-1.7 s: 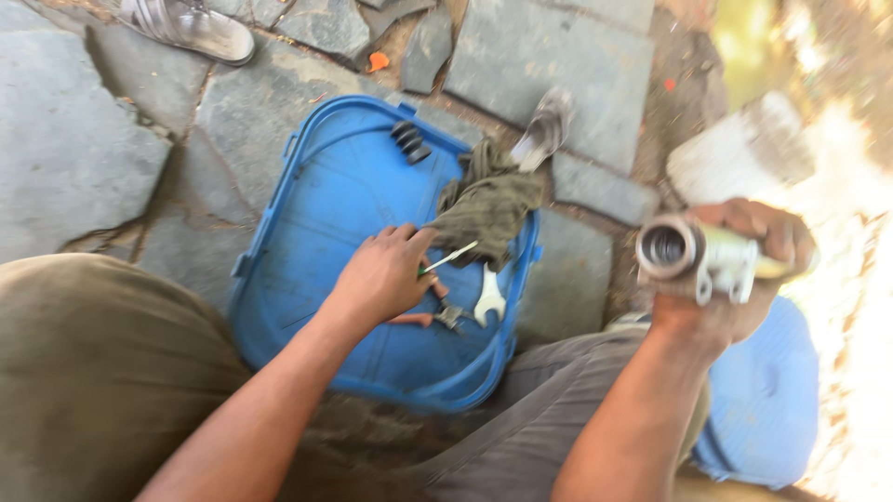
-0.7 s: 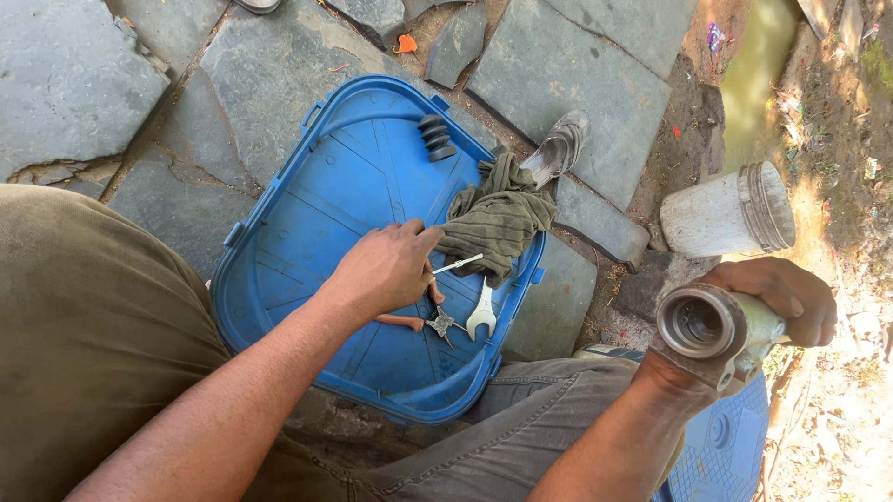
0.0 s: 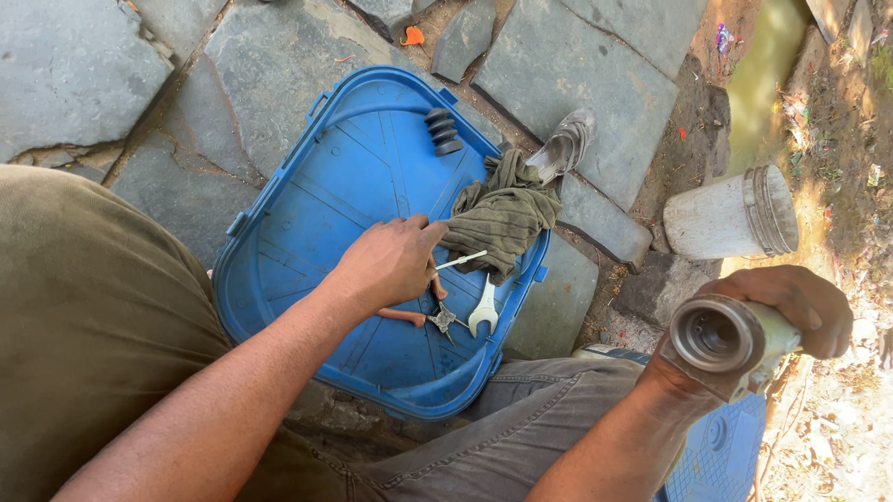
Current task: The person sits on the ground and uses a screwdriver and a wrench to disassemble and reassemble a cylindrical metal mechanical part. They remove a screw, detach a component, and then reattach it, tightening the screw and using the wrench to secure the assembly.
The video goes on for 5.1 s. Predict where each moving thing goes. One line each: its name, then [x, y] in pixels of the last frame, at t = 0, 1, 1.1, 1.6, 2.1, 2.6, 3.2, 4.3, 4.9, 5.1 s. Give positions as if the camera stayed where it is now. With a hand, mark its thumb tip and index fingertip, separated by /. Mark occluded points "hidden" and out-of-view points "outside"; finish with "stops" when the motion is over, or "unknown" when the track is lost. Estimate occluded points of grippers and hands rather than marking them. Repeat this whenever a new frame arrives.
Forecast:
silver metal cylinder body: [735, 343] [735, 340] [733, 341] [724, 329] [663, 292] [467, 250] [435, 238] [344, 190] [352, 203] [363, 218]
green-handled screwdriver: [438, 266] [438, 264] [437, 264] [438, 265] [447, 264] hidden hidden [442, 234] [416, 230] [416, 230]
small black rubber grommet: hidden hidden hidden hidden hidden hidden hidden [402, 275] [417, 255] [418, 254]
left hand: [427, 260]/[437, 230] [428, 260]/[438, 226] [428, 260]/[438, 226] [426, 263]/[438, 228] [445, 264]/[441, 225] [449, 223]/[457, 250] [420, 212]/[443, 260] [344, 159]/[359, 190] [343, 166]/[365, 215] [364, 192]/[370, 216]
right hand: [828, 313]/[816, 374] [834, 312]/[816, 366] [832, 312]/[813, 365] [831, 303]/[814, 360] [796, 293]/[754, 305] [559, 218]/[493, 205] [492, 248]/[477, 229] [438, 253]/[446, 241] [411, 273]/[417, 246] [411, 266]/[416, 246]

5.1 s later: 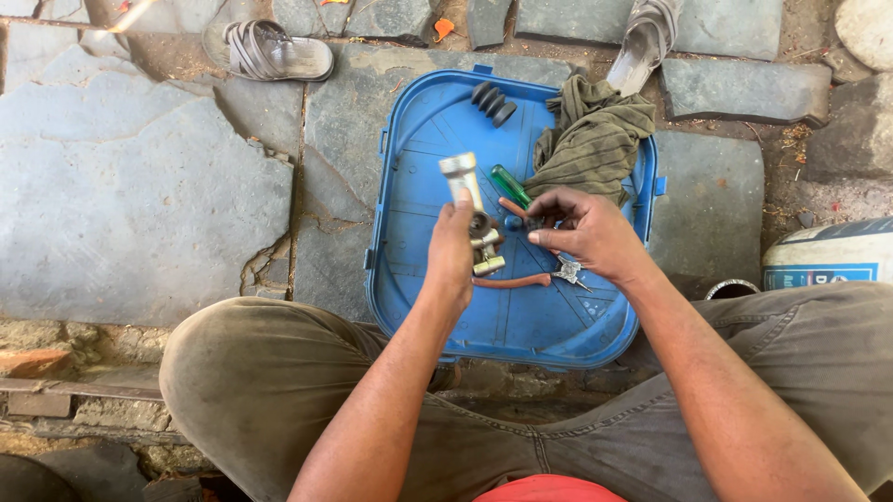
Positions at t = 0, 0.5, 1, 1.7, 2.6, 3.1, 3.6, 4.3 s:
silver metal cylinder body: [473, 215] [493, 234] [491, 237] [492, 234] stops
small black rubber grommet: [533, 223] [499, 240] [507, 232] [510, 232] [511, 231] [511, 227] [505, 222] [492, 225]
left hand: [461, 194]/[480, 209] [483, 216]/[499, 216] [488, 224]/[483, 217] [492, 234]/[484, 214] [489, 235]/[476, 212] [497, 216]/[493, 218] [494, 213]/[501, 219] [488, 213]/[495, 223]
right hand: [533, 237]/[531, 215] [512, 252]/[513, 238] [513, 243]/[518, 233] [518, 239]/[525, 239] [514, 244]/[518, 235] [518, 240]/[513, 228] [511, 232]/[512, 215] [529, 213]/[544, 194]

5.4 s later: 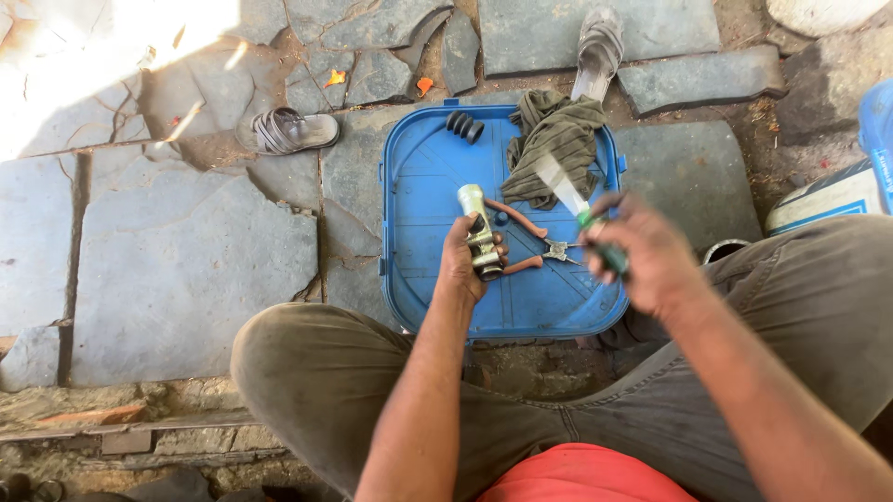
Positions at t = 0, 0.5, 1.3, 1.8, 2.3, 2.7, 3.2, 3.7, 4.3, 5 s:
green-handled screwdriver: [585, 219] [544, 258] [541, 255] [526, 245] [515, 243] [537, 245] [537, 245] [531, 244] [521, 240] [515, 214]
right hand: [594, 222]/[589, 214] [549, 274]/[546, 245] [545, 267]/[543, 242] [534, 259]/[531, 240] [525, 270]/[522, 250] [546, 265]/[529, 240] [545, 264]/[538, 241] [536, 258]/[533, 238] [523, 261]/[516, 237] [517, 203]/[514, 200]

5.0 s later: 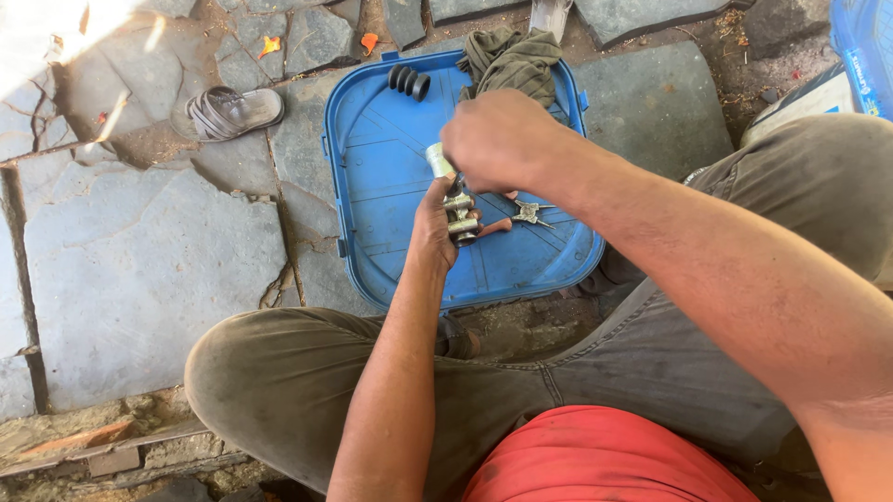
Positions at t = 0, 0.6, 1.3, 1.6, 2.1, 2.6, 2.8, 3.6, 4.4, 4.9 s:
silver metal cylinder body: [453, 194] [456, 190] [455, 190] [457, 190] [458, 191] [458, 193] [457, 192] [470, 188] [467, 185] [471, 180]
green-handled screwdriver: [484, 178] [477, 157] [531, 191] [519, 205] [512, 201] [516, 201] [517, 201] [543, 179] [523, 183] [506, 184]
left hand: [450, 173]/[460, 185] [455, 171]/[464, 185] [456, 175]/[465, 180] [458, 173]/[464, 181] [460, 173]/[465, 179] [459, 176]/[463, 181] [453, 173]/[465, 183] [458, 172]/[480, 182] [453, 162]/[476, 181] [458, 157]/[480, 173]
right hand: [485, 166]/[483, 163] [499, 148]/[479, 146] [542, 209]/[532, 182] [530, 223]/[518, 198] [522, 225]/[512, 204] [528, 225]/[515, 205] [538, 221]/[519, 201] [560, 194]/[546, 172] [539, 195]/[525, 171] [526, 195]/[508, 177]

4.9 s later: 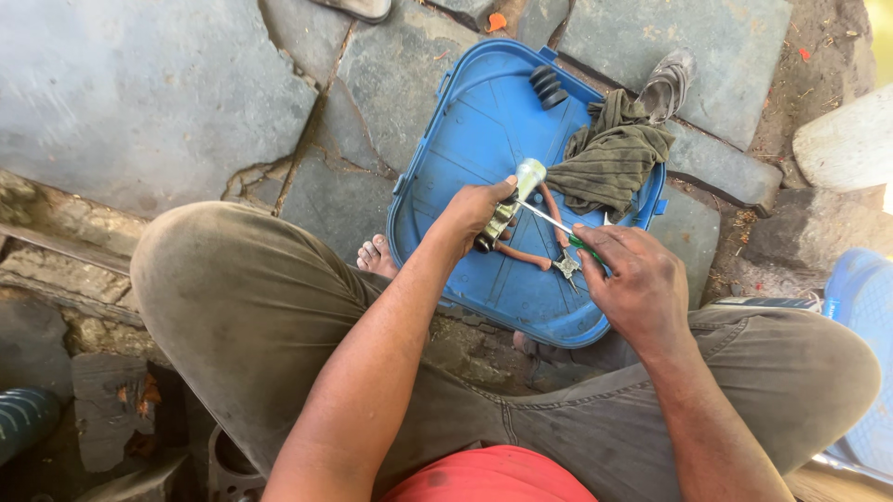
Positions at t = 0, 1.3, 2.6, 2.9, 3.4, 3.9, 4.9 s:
green-handled screwdriver: [571, 234] [558, 233] [563, 230] [563, 236] [576, 239] [567, 230] [592, 250]
left hand: [515, 178]/[518, 204] [525, 184]/[535, 185] [528, 185]/[532, 187] stops
right hand: [580, 254]/[579, 230] [562, 257]/[557, 231] [572, 253]/[562, 230] [570, 251]/[563, 231] [583, 259]/[576, 234] [573, 246]/[568, 229] [598, 269]/[605, 244]

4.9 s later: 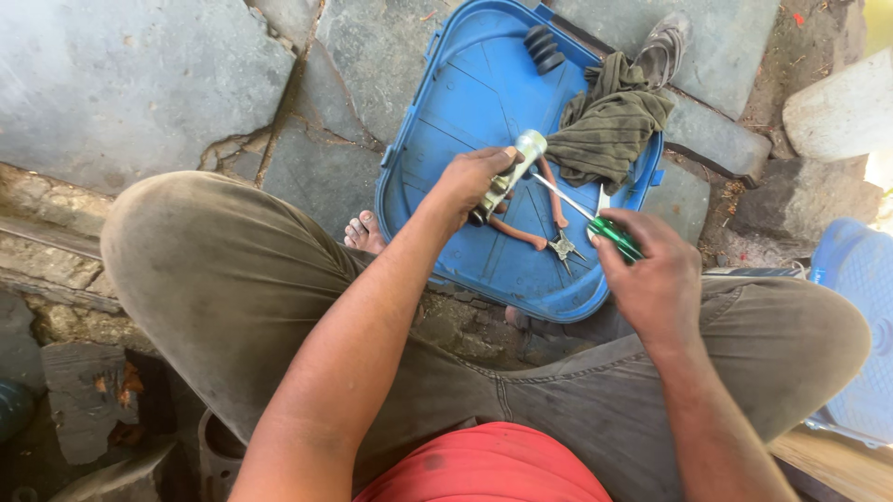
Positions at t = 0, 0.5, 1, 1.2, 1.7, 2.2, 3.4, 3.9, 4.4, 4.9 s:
silver metal cylinder body: [508, 176] [510, 169] [517, 249] [519, 251] [519, 258] [511, 236] [493, 238] [484, 223] [478, 219] [476, 213]
green-handled screwdriver: [593, 220] [567, 233] [582, 243] [570, 237] [570, 239] [589, 227] [607, 218] [548, 254] [522, 246] [522, 246]
small black rubber grommet: hidden [510, 184] [514, 263] [513, 269] [512, 275] [509, 245] [498, 219] [483, 204] [475, 199] [473, 193]
silver open-end wrench: [603, 201] [603, 201] [603, 201] [603, 201] [603, 201] [603, 201] [603, 201] [603, 201] [606, 205] [604, 231]
left hand: [511, 150]/[524, 160] [506, 164]/[514, 157] [510, 220]/[520, 209] [515, 222]/[523, 209] [513, 228]/[520, 219] [502, 203]/[517, 225] [486, 193]/[513, 219] [471, 180]/[501, 205] [463, 174]/[489, 196] [461, 171]/[485, 192]
right hand: [600, 240]/[607, 214] [555, 250]/[559, 227] [535, 259]/[526, 235] [525, 273]/[519, 241] [522, 276]/[517, 233] [558, 235]/[543, 235] [589, 218]/[578, 220] [526, 234]/[534, 227] [576, 218]/[606, 217] [585, 217]/[597, 223]

